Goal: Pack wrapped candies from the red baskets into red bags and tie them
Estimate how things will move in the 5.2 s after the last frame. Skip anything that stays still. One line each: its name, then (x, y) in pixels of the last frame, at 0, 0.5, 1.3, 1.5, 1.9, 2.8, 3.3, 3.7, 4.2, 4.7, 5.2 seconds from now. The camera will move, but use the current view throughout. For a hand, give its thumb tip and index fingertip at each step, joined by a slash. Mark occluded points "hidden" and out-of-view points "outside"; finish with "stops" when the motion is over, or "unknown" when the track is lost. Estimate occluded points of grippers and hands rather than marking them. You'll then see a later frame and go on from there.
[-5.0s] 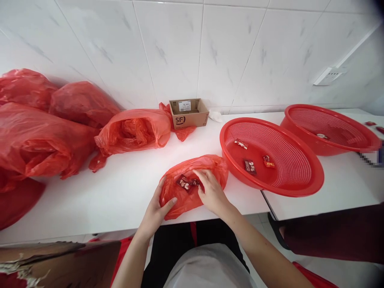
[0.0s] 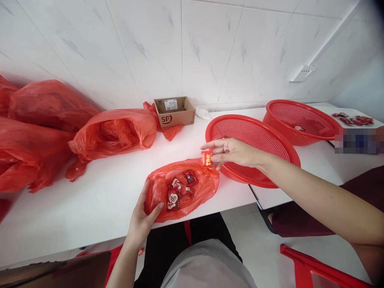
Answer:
red plastic bag: (182, 189) (182, 189) (182, 189) (181, 189) (181, 189) (162, 165) (154, 184) (137, 171) (154, 190) (158, 164) (151, 216)
red plastic basket: (253, 150) (253, 150) (253, 150) (251, 150) (372, 115) stops
bright red and yellow candy: (207, 158) (190, 190) hidden hidden hidden hidden hidden hidden hidden hidden hidden
red and white candy packet: (227, 142) (226, 143) (187, 186) (187, 186) (187, 186) (187, 186) (187, 186) hidden hidden hidden hidden
left hand: (162, 200)/(148, 180) (161, 200)/(148, 180) (161, 201)/(147, 181) (161, 201)/(147, 180) (154, 207)/(136, 189) (97, 130)/(106, 140) (113, 182)/(106, 181) unknown
right hand: (210, 155)/(202, 148) (226, 148)/(223, 145) (224, 163)/(214, 151) (246, 180)/(234, 165) (236, 167)/(228, 158) (222, 122)/(211, 114) (186, 189)/(186, 193) (215, 144)/(208, 142) (216, 108)/(217, 103) (207, 97)/(209, 93) (146, 126)/(117, 112)

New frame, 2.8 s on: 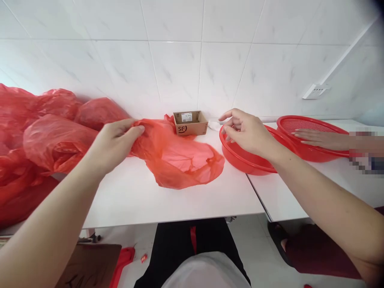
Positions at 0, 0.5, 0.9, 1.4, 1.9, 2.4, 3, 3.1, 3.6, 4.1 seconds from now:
red plastic bag: (180, 160) (170, 178) (163, 162) (175, 172) (180, 155) (173, 188) (182, 166) (188, 167) (186, 175) (199, 190)
left hand: (144, 131)/(146, 138) (143, 171)/(137, 170) unknown
right hand: (228, 131)/(220, 125) (196, 188)/(195, 191) (222, 147)/(216, 145) (223, 120)/(223, 116) (216, 112)/(218, 110) (177, 128)/(162, 119) (191, 142)/(181, 145) (187, 146)/(177, 144) (213, 150)/(215, 157) (210, 156)/(204, 157)

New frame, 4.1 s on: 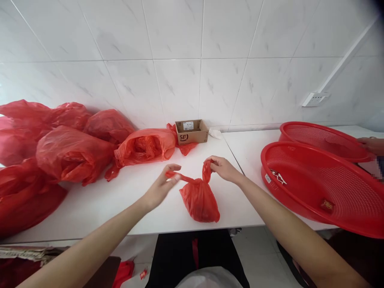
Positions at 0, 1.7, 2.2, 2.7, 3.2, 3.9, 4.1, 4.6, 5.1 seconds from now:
red plastic bag: hidden hidden (147, 149) (167, 198) (207, 198) (180, 184) (187, 191) (185, 193) (198, 192)
right hand: (210, 165)/(205, 166) (233, 187)/(231, 182) (220, 194)/(218, 192) (212, 193)/(211, 191) (224, 184)/(224, 188) (197, 196)/(194, 184) (205, 187)/(204, 175) (211, 184)/(209, 175) (219, 181)/(220, 167)

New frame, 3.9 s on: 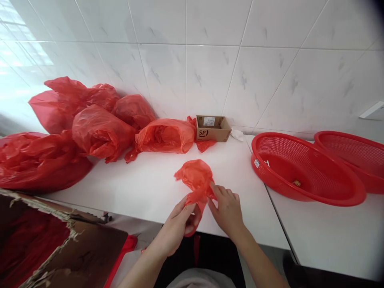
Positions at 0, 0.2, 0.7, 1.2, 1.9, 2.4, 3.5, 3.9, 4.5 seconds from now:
red plastic bag: (196, 181) (202, 190) (200, 192) (214, 194) (212, 196) (219, 201) (213, 213) (222, 205) (228, 222)
red and white candy packet: (268, 163) (268, 163) (268, 163) (268, 163) (268, 163) (268, 163) (270, 161) (222, 224) (222, 224)
dark red candy with white label: hidden hidden hidden hidden hidden hidden (259, 181) (259, 181) (263, 168)
left hand: (196, 198)/(196, 212) (195, 206)/(198, 215) (177, 189)/(181, 189) (189, 207)/(191, 204) (193, 198)/(196, 192) (179, 202)/(193, 196) (185, 195)/(181, 183) (191, 199)/(187, 181) (191, 210)/(187, 187)
right hand: (210, 196)/(209, 184) (220, 190)/(221, 176) (228, 188)/(226, 178) (239, 187)/(241, 171) (234, 198)/(235, 175) (277, 188)/(272, 174) (277, 166)/(277, 165) (259, 167)/(254, 165) (266, 168)/(261, 164)

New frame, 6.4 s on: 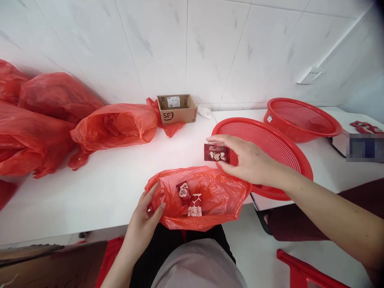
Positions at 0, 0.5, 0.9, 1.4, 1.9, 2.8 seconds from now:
red plastic bag: (198, 197) (191, 198) (193, 196) (190, 195) (194, 197) (195, 197)
dark red candy with white label: (217, 153) (183, 190) stops
red candy with round label: hidden hidden hidden (235, 145) (189, 210) (189, 210)
left hand: (164, 201)/(159, 182) (161, 205)/(155, 183) (162, 204)/(155, 183) (162, 203)/(151, 182) (164, 203)/(154, 180) (168, 206)/(156, 181)
right hand: (223, 161)/(208, 140) (204, 173)/(190, 164) unknown

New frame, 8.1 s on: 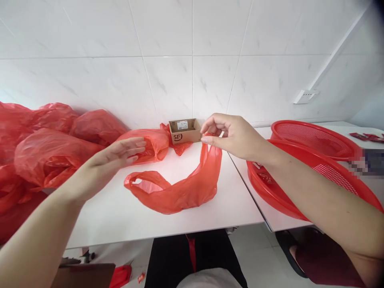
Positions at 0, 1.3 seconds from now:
red plastic bag: (180, 190) (185, 197)
left hand: (137, 157)/(144, 142) (187, 157)/(192, 176)
right hand: (203, 141)/(202, 136) (181, 154)/(181, 153)

